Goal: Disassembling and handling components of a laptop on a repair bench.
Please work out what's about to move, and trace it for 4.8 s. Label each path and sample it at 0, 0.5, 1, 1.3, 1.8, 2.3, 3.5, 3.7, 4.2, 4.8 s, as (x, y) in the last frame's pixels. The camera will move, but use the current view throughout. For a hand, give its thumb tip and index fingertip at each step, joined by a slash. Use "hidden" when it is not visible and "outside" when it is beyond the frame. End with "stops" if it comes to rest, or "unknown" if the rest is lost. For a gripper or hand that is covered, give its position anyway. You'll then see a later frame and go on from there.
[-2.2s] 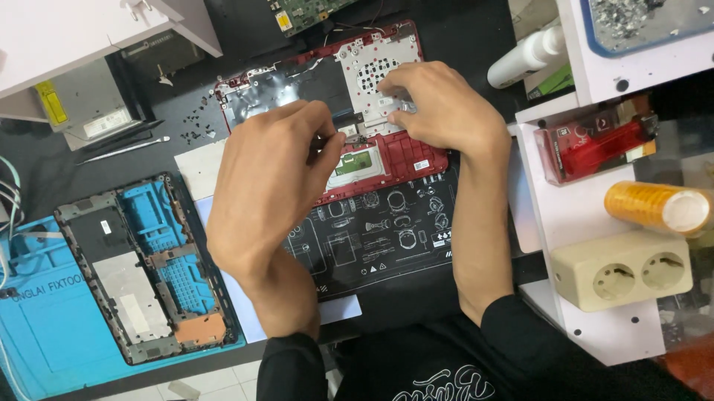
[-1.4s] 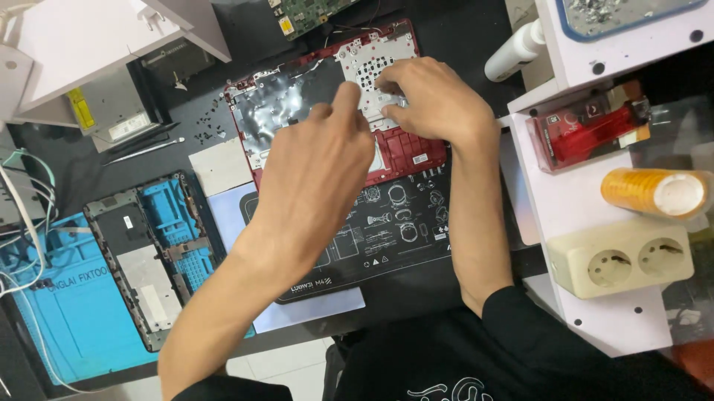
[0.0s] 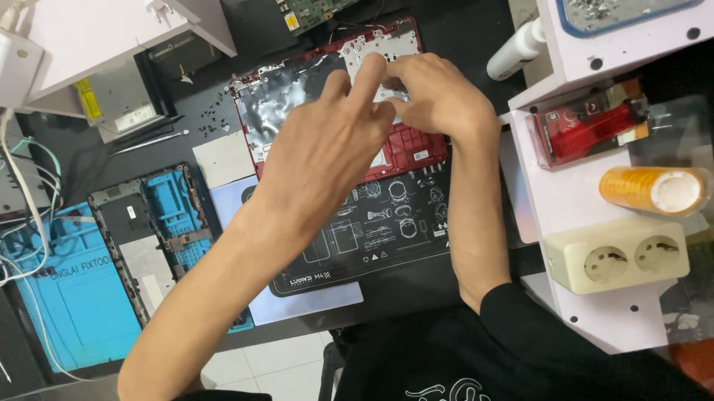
left hand: (354, 134)/(359, 118) (367, 124)/(364, 115) (367, 131)/(370, 112) (370, 126)/(365, 119) (362, 130)/(356, 129) (357, 126)/(355, 112) (270, 147)/(275, 142) (267, 150)/(275, 145) (282, 161)/(282, 142) (144, 167)/(144, 181)

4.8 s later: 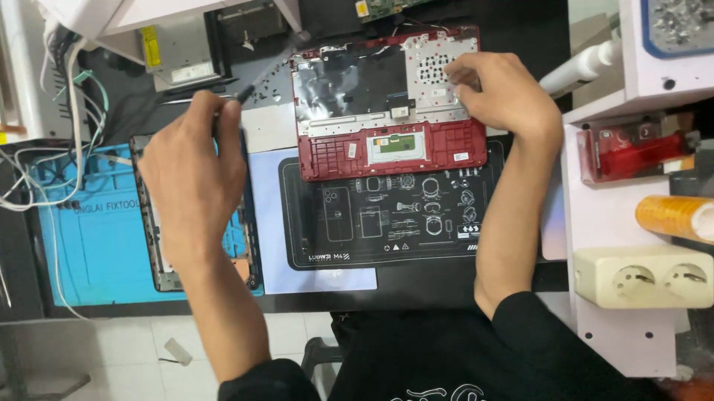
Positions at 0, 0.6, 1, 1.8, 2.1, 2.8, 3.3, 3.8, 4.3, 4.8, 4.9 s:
red laptop palmrest case: (388, 104) (388, 104) (388, 104) (399, 103) (401, 111) (401, 120) stops
black-handled screwdriver: (248, 91) (272, 175) (275, 173) stops
thin white wire: hidden hidden hidden hidden (412, 34) (412, 34) (447, 27) hidden hidden hidden hidden
left hand: (231, 101)/(224, 116) (274, 192)/(267, 202) (282, 185)/(269, 182) (324, 157)/(306, 146) (318, 155)/(305, 151) (332, 142)/(321, 129) (425, 38)/(431, 11) (432, 34)/(433, 31) (436, 32)/(438, 27) (434, 38)/(435, 35) (435, 38)/(436, 38)
right hand: (463, 89)/(452, 70) (461, 93)/(459, 68) (488, 127)/(520, 94) (496, 131)/(516, 113) (510, 130)/(524, 119) (485, 102)/(493, 82) (490, 35)/(477, 26) (489, 38)/(477, 33) (490, 38)/(475, 34) (490, 42)/(468, 37) (489, 42)/(469, 36)

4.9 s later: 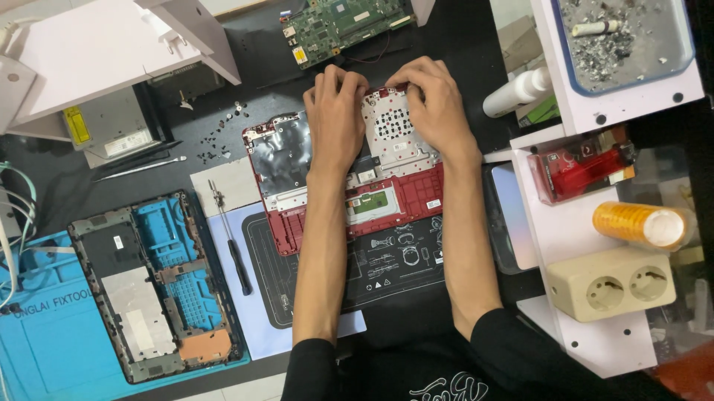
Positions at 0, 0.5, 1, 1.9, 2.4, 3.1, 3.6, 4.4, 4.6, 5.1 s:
left hand: (362, 90)/(363, 90) (355, 100)/(364, 89) (362, 106)/(380, 83) (356, 98)/(368, 78) (353, 90)/(358, 84) (350, 107)/(362, 96) stops
right hand: (414, 88)/(394, 84) (412, 83)/(400, 83) (402, 92)/(398, 84) (406, 94)/(392, 83) (403, 97)/(387, 85) (405, 98)/(382, 87) (404, 96)/(386, 86) (412, 108)/(379, 86) (405, 109)/(375, 88) (404, 108)/(375, 89)

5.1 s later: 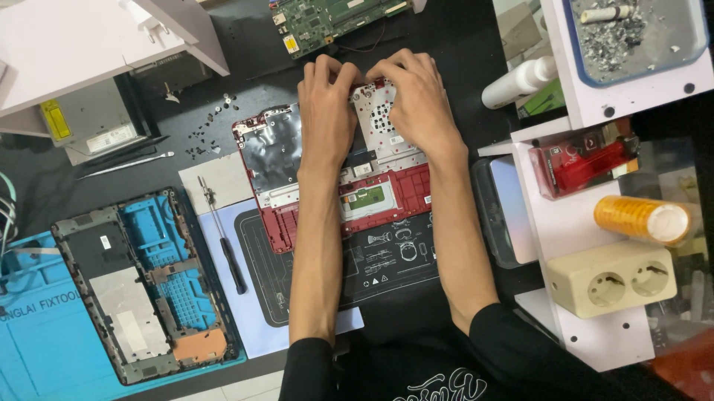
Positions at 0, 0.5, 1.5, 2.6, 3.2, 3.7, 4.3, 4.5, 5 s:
left hand: (346, 96)/(358, 80) (345, 102)/(358, 85) (348, 91)/(358, 74) (342, 99)/(357, 84) (343, 82)/(344, 76) (351, 92)/(354, 85) (340, 96)/(354, 85) (339, 100)/(354, 84) (348, 87)/(352, 80)

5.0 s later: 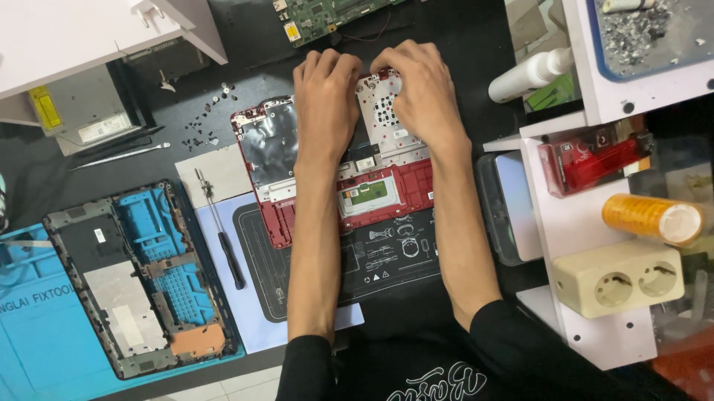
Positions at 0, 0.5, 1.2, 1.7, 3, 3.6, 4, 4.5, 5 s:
left hand: (352, 77)/(357, 70) (347, 66)/(347, 60) (356, 70)/(360, 63) (369, 55)/(367, 51) (382, 54)/(382, 54) (373, 55)/(378, 57) (376, 59)/(382, 59) (366, 60)/(372, 61) (368, 58)/(375, 61)
right hand: (407, 89)/(377, 70) (404, 75)/(396, 55) (402, 75)/(401, 61) (406, 70)/(408, 57) (405, 70)/(411, 55) (404, 70)/(405, 55) stops

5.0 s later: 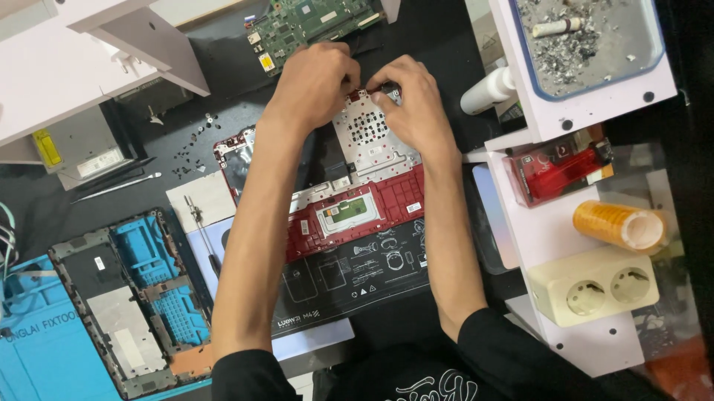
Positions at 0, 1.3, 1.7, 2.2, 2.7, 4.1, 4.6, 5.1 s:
left hand: (341, 88)/(348, 90) (328, 97)/(335, 94) (327, 96)/(337, 96) (319, 105)/(330, 104) (320, 101)/(323, 96) (303, 98)/(301, 97) (314, 106)/(312, 99) (315, 102)/(316, 96)
right hand: (375, 98)/(371, 86) (377, 99)/(358, 89) (379, 104)/(351, 89) (381, 106)/(350, 90) (379, 114)/(346, 95) (351, 109)/(333, 105) (349, 108)/(331, 100) (348, 107)/(340, 98)

